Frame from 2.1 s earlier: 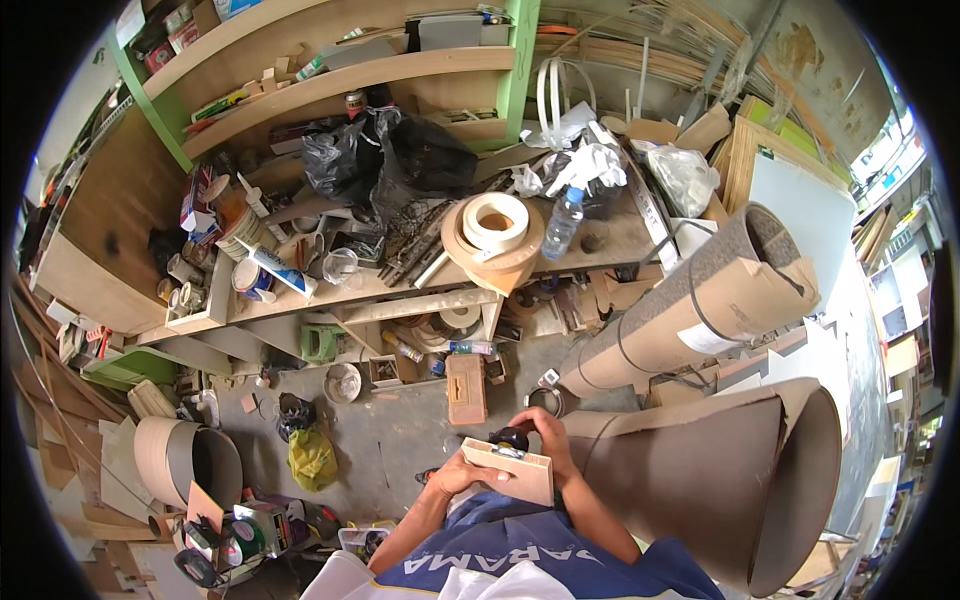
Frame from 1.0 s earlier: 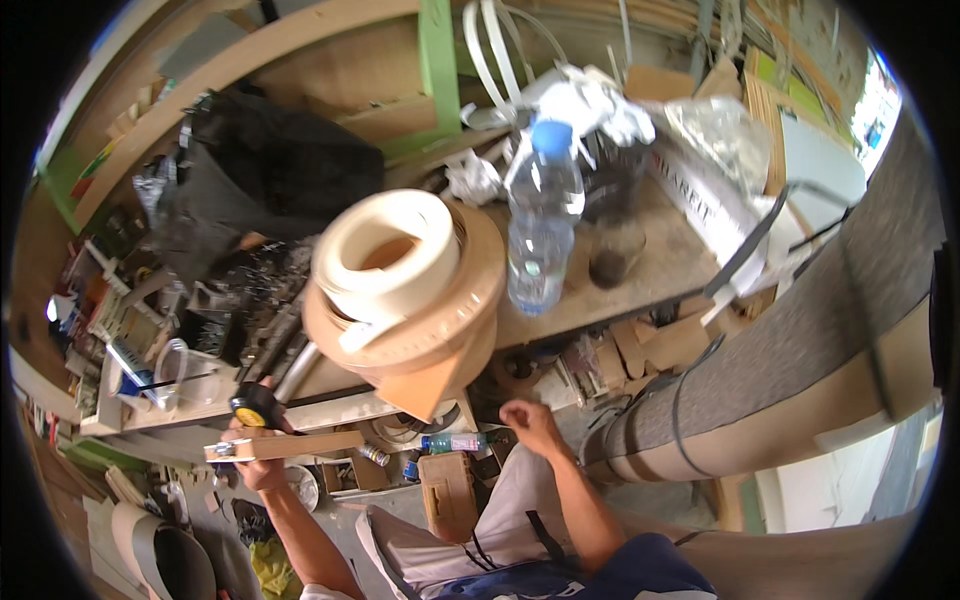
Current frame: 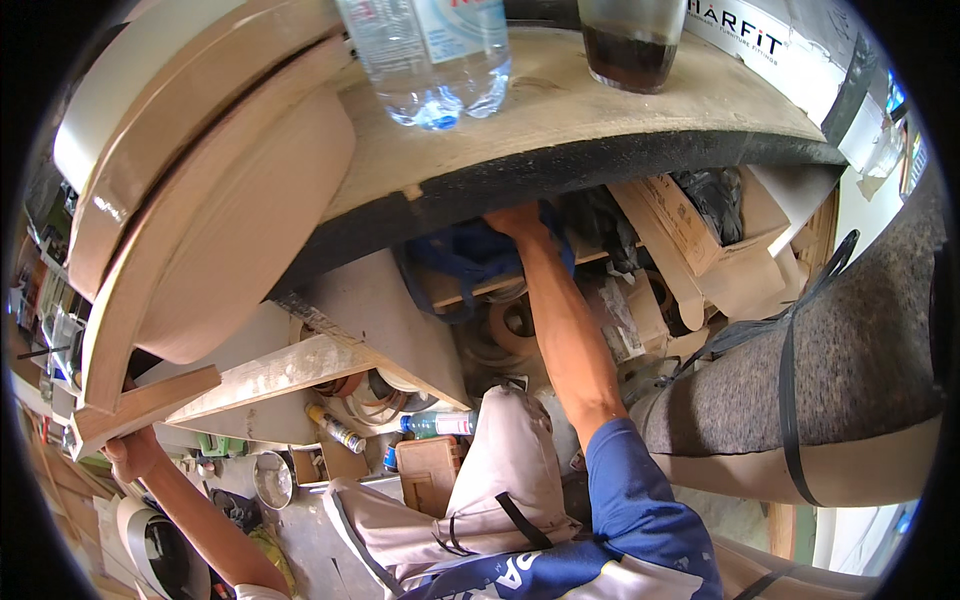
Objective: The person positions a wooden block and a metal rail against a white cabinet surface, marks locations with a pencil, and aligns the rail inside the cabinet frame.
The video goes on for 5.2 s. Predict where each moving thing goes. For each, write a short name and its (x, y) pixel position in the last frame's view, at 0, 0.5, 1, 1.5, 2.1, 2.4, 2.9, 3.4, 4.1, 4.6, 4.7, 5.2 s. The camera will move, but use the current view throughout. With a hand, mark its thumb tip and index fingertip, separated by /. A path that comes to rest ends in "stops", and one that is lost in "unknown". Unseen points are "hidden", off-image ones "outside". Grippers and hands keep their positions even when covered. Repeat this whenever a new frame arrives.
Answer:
wooden block with metal roller fittings: (147, 408) (148, 407) (152, 411) (156, 394) (206, 419) (167, 525) hidden hidden hidden hidden hidden hidden
black and yellow tape measure: hidden hidden hidden hidden (166, 368) (156, 454) hidden hidden hidden hidden hidden hidden
grooved aluminium track rail: hidden hidden hidden hidden (538, 389) outside hidden hidden hidden hidden hidden hidden
plain aluminium channel rail: hidden hidden hidden hidden (635, 456) outside hidden hidden hidden hidden hidden hidden
left hand: (107, 448)/(89, 397) (103, 451)/(86, 404) (103, 446)/(87, 400) (100, 430)/(91, 389) (174, 422)/(160, 399) (121, 492)/(142, 446) unknown
right hand: (470, 182)/(476, 159) (499, 177)/(501, 160) (534, 138)/(537, 127) (592, 162)/(589, 153) (599, 376)/(589, 358) outside unknown

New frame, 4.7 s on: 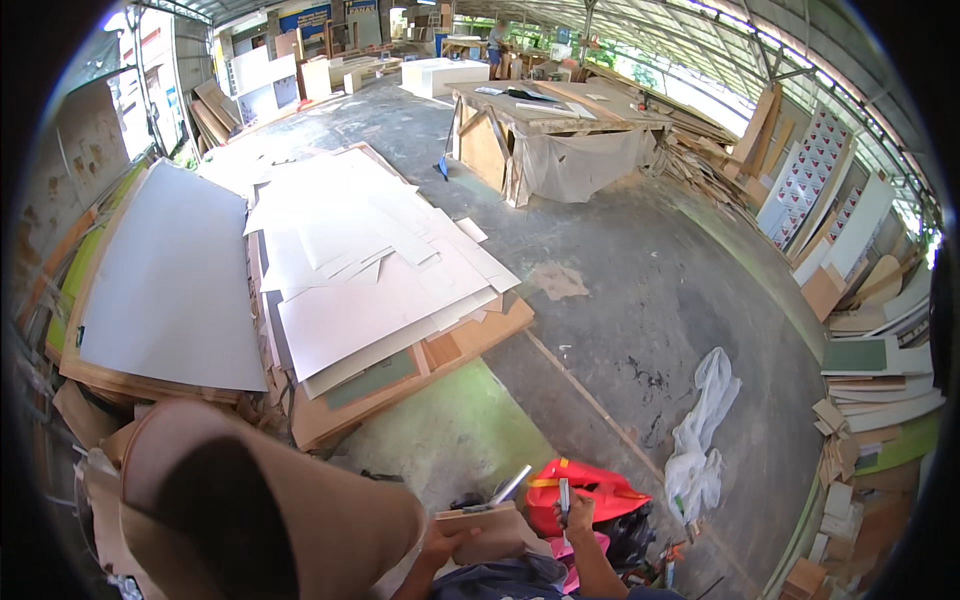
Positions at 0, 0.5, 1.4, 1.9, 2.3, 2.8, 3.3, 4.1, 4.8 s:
wooden block with metal roller fittings: (489, 534) (500, 388) (538, 210) (545, 162) (518, 131) (479, 111) (440, 95) (405, 81) (390, 75)
black and yellow tape measure: (470, 502) (484, 361) (528, 196) (533, 155) (508, 129) (471, 110) (431, 93) (401, 81) (384, 74)
grooved aluminium track rail: (509, 487) (517, 343) (551, 193) (545, 151) (517, 124) (475, 106) (435, 88) (414, 78) (404, 73)
plain aluminium channel rail: (564, 496) (593, 431) (598, 285) (582, 179) (527, 125) (480, 109) (438, 86) (415, 78) (404, 72)
left hand: (478, 533)/(477, 520) (491, 384)/(488, 377) (532, 206)/(530, 205) (545, 159)/(534, 159) (522, 132)/(514, 130) (482, 110)/(473, 112) (440, 94)/(433, 95) (405, 80)/(402, 82) (386, 73)/(385, 77)
right hand: (568, 486)/(557, 502) (596, 416)/(593, 431) (604, 275)/(603, 277) (582, 173)/(581, 186) (520, 125)/(515, 128) (477, 109)/(473, 112) (437, 86)/(433, 88) (413, 76)/(411, 81) (402, 71)/(401, 73)

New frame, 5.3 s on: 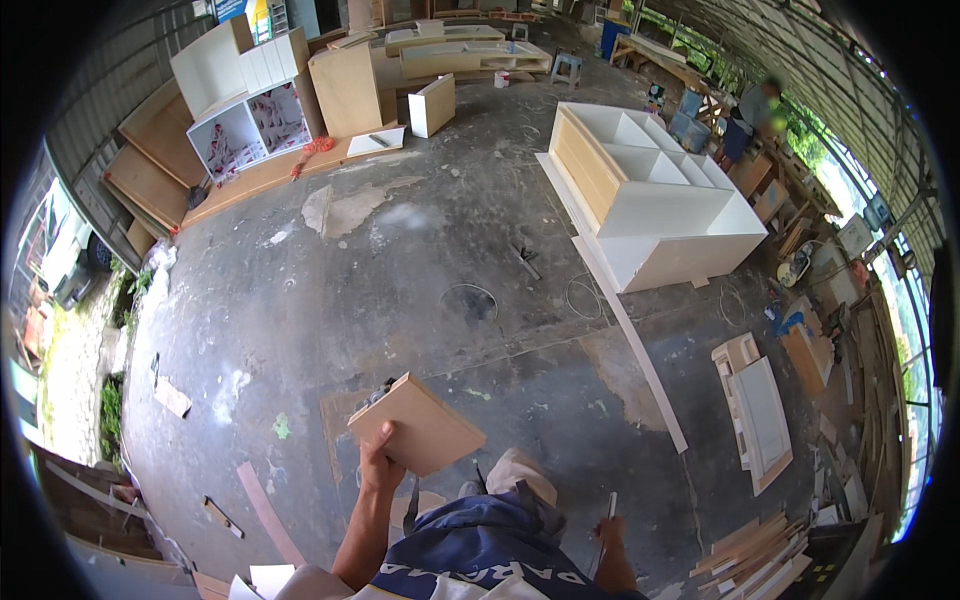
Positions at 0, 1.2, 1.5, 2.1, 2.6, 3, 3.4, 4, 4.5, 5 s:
wooden block with metal roller fittings: (418, 427) (461, 97) (486, 78) (495, 63) (529, 44) (557, 45) (575, 46) (598, 40) (597, 38) (593, 26)
black and yellow tape measure: (382, 391) (449, 89) (477, 71) (488, 59) (526, 39) (553, 42) (571, 44) (595, 37) (591, 36) (588, 24)
grooved aluminium track rail: (609, 525) (569, 256) (560, 184) (546, 110) (558, 132) (587, 98) (608, 89) (624, 74) (635, 64) (623, 60)
plain aluminium channel rail: (614, 513) (572, 252) (562, 182) (548, 109) (561, 132) (589, 98) (609, 88) (626, 73) (636, 64) (624, 59)
left hand: (384, 425)/(391, 402) (450, 90)/(449, 97) (476, 72)/(475, 78) (489, 58)/(487, 63) (522, 39)/(523, 42) (552, 42)/(551, 43) (570, 43)/(571, 46) (595, 37)/(594, 39) (594, 35)/(592, 38) (590, 24)/(588, 25)
right hand: (600, 518)/(599, 522) (562, 258)/(562, 261) (552, 209)/(550, 209) (543, 110)/(547, 113) (555, 131)/(553, 132) (585, 98)/(586, 100) (605, 89)/(608, 91) (615, 97)/(615, 98) (631, 66)/(633, 66) (626, 78)/(627, 79)

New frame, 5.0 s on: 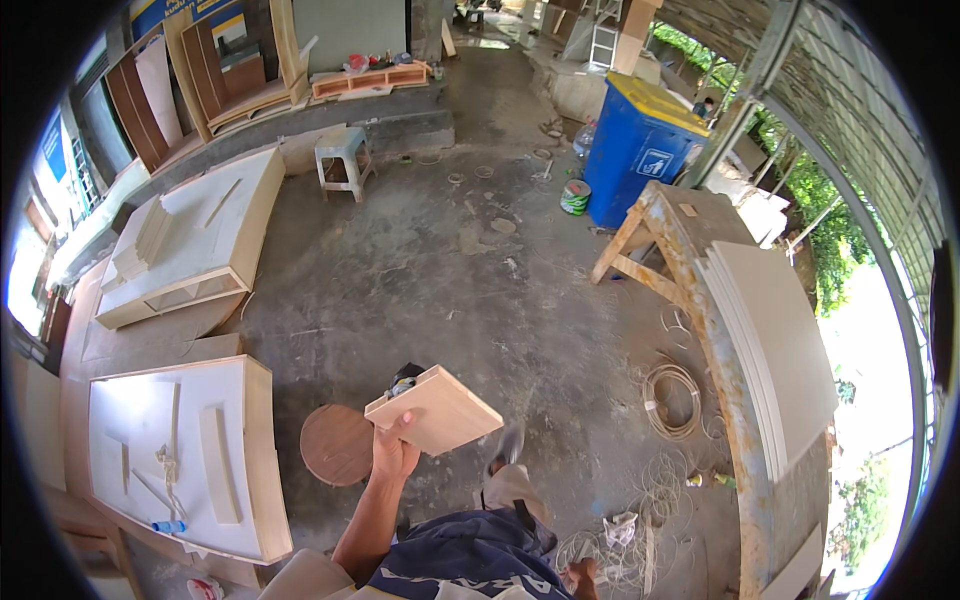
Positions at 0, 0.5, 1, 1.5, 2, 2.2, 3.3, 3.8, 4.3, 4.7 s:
wooden block with metal roller fittings: (435, 411) (467, 252) (461, 141) (484, 86) (485, 64) (489, 48) (498, 29) (506, 17) (516, 11) (523, 11)
black and yellow tape measure: (408, 376) (444, 233) (444, 132) (474, 80) (476, 60) (482, 44) (493, 27) (503, 15) (514, 9) (521, 9)
grooved aluminium track rail: (608, 464) (597, 352) (582, 240) (563, 165) (548, 116) (566, 124) (540, 60) (547, 57) (542, 41) (547, 34)
plain aluminium channel rail: (614, 454) (600, 341) (582, 233) (565, 159) (550, 110) (574, 122) (544, 60) (551, 56) (548, 41) (549, 32)
left hand: (408, 415)/(405, 388) (453, 250)/(445, 243) (449, 137)/(443, 140) (476, 82)/(472, 85) (478, 60)/(475, 63) (486, 45)/(483, 48) (493, 26)/(491, 29) (502, 15)/(501, 16) (512, 8)/(512, 10) (519, 8)/(519, 10)
right hand: (566, 566)/(569, 566) (594, 352)/(601, 350) (578, 242)/(582, 242) (567, 222)/(573, 228) (546, 108)/(552, 109) (574, 120)/(583, 120) (541, 58)/(546, 59) (554, 55)/(558, 56) (550, 39)/(553, 42) (550, 32)/(551, 33)

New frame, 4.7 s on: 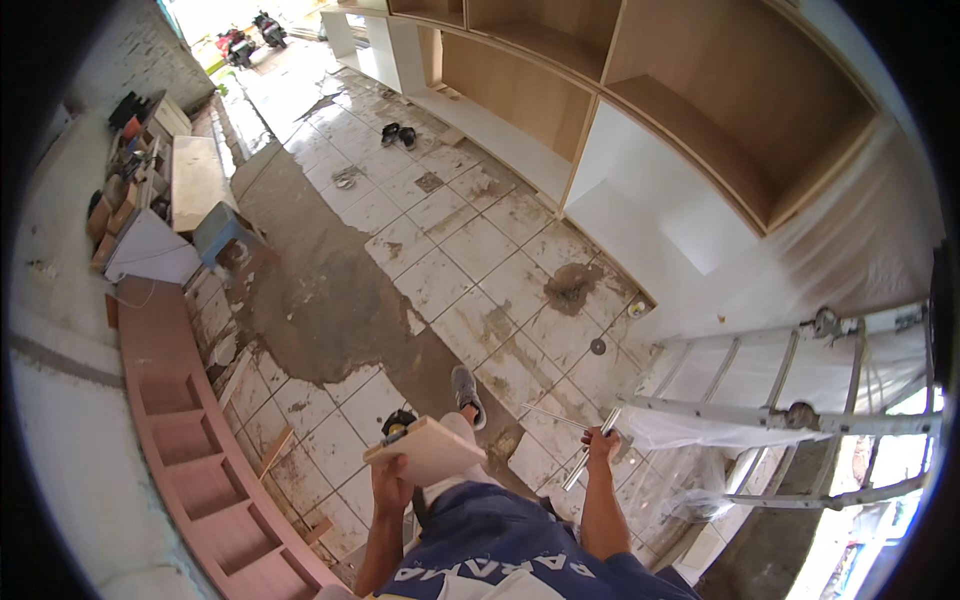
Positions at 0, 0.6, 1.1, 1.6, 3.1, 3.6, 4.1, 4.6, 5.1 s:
wooden block with metal roller fittings: (427, 451) (447, 142) (476, 83) (518, 101) (536, 130) (533, 134) stops
black and yellow tape measure: (398, 424) (436, 169) (463, 112) (506, 128) (542, 139) (535, 143) (523, 139) (517, 135) (521, 123)
grooved aluminium track rail: (570, 421) (567, 310) (530, 201) (523, 189) (541, 208) stops
plain aluminium channel rail: (593, 449) (570, 285) (538, 159) (545, 166) (559, 182) (550, 166) stops
left hand: (401, 459)/(394, 435) (428, 196)/(431, 189) (452, 125)/(457, 124) (494, 135)/(498, 135) (537, 146)/(539, 148) (529, 149)/(531, 151) (521, 148)/(522, 149) (520, 142)/(516, 143) (523, 124)/(515, 128)
right hand: (591, 425)/(596, 427) (571, 323)/(573, 326) (533, 215)/(540, 216) (532, 198)/(532, 200) (559, 215)/(559, 218) (549, 191)/(551, 192) (550, 188)/(553, 186) (546, 214)/(549, 208) (551, 212)/(555, 210)

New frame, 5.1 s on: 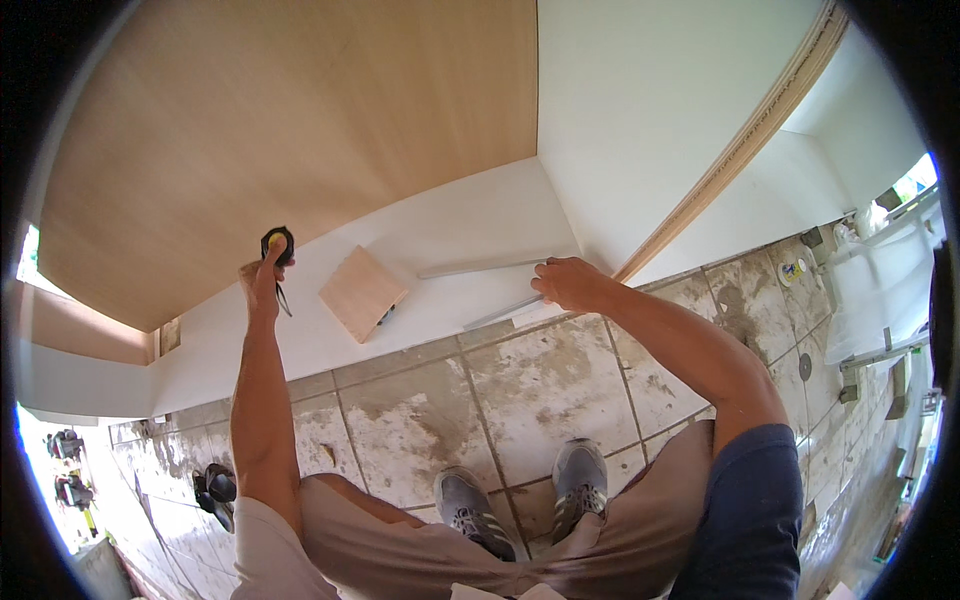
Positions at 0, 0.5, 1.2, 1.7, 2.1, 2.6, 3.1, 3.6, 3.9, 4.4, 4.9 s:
wooden block with metal roller fittings: (362, 294) (362, 294) (362, 294) (362, 294) (366, 292) (538, 260) (585, 297) (566, 292) (551, 293) (566, 306) (605, 339)
black and yellow tape measure: (278, 244) (424, 188) (509, 215) (609, 407) (624, 419) stops
grooved aluminium track rail: (518, 309) (522, 303) (529, 303) (529, 303) (529, 303) (529, 303) (529, 303) (529, 303) (501, 305) (531, 304) (550, 306)
left hand: (284, 237)/(283, 266) (428, 200)/(390, 227) (500, 229)/(470, 239) (370, 307)/(325, 253) (360, 319)/(334, 263) (368, 284)/(361, 267) (511, 281)/(501, 251) (496, 312)/(490, 279) (499, 317)/(500, 299) (512, 319)/(515, 308) (511, 324)/(517, 317)
right hand: (550, 302)/(550, 290) (551, 295)/(558, 294) (515, 236)/(508, 196) (604, 425)/(596, 384) (614, 433)/(623, 398) (621, 408)/(626, 387) (602, 283)/(600, 217) (566, 260)/(552, 236) (576, 275)/(568, 252) (602, 304)/(586, 284) (614, 329)/(595, 303)

